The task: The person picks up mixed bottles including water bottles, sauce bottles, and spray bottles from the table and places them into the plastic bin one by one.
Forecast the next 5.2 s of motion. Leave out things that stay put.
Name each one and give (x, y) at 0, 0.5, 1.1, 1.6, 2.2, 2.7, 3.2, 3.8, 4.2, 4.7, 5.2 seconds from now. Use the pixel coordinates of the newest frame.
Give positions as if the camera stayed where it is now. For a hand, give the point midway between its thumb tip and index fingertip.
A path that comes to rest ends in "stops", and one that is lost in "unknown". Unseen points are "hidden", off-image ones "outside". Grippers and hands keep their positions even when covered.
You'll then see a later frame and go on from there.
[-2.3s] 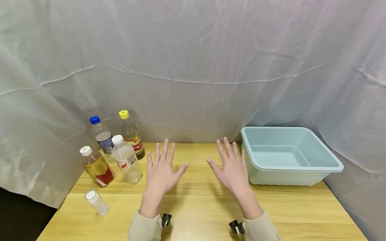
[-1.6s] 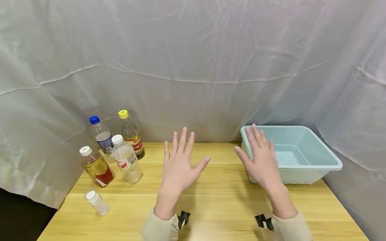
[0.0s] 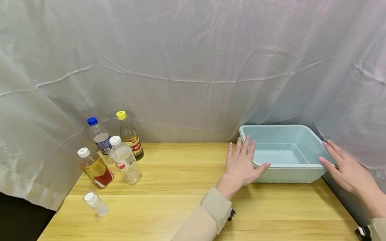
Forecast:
light blue plastic bin: (285, 153) (285, 153) (282, 154) (274, 156) (258, 158) (239, 160) (222, 165) (207, 171) (203, 172) stops
left hand: (262, 151) (261, 152) (258, 154) (250, 155) (231, 158) (209, 163) (190, 168) (174, 175) (169, 177) (151, 160) (117, 148)
right hand: (324, 150) (326, 152) (324, 153) (316, 156) (299, 159) (279, 164) (262, 170) (250, 177) (246, 178) (246, 175) (244, 173)

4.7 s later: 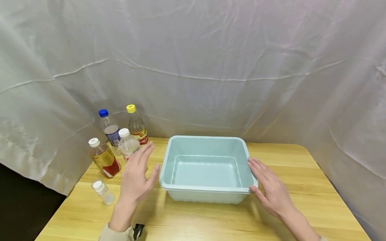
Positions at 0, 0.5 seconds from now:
left hand: (158, 154) (126, 140)

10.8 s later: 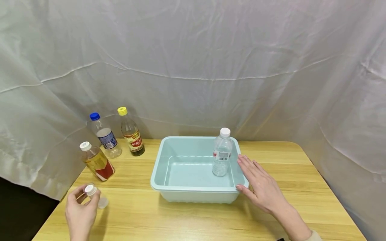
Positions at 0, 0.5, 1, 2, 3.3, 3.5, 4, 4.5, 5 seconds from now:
small clear spray bottle with white top: (96, 196) (98, 194) (102, 183) (130, 155) (177, 141) (184, 141) (198, 143) (206, 152) (208, 160)
left hand: (92, 189) (94, 186) (99, 175) (126, 148) (177, 134) (185, 135) (201, 138) (209, 146) (209, 153)

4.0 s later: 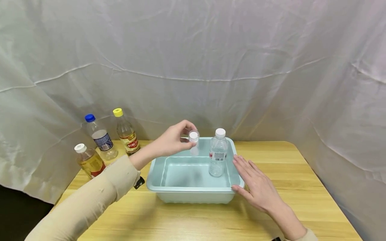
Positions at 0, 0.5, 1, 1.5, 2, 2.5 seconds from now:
small clear spray bottle with white top: (194, 143) (202, 153) (203, 160) stops
left hand: (197, 139) (205, 147) (205, 153) (205, 156) (206, 156) (202, 134)

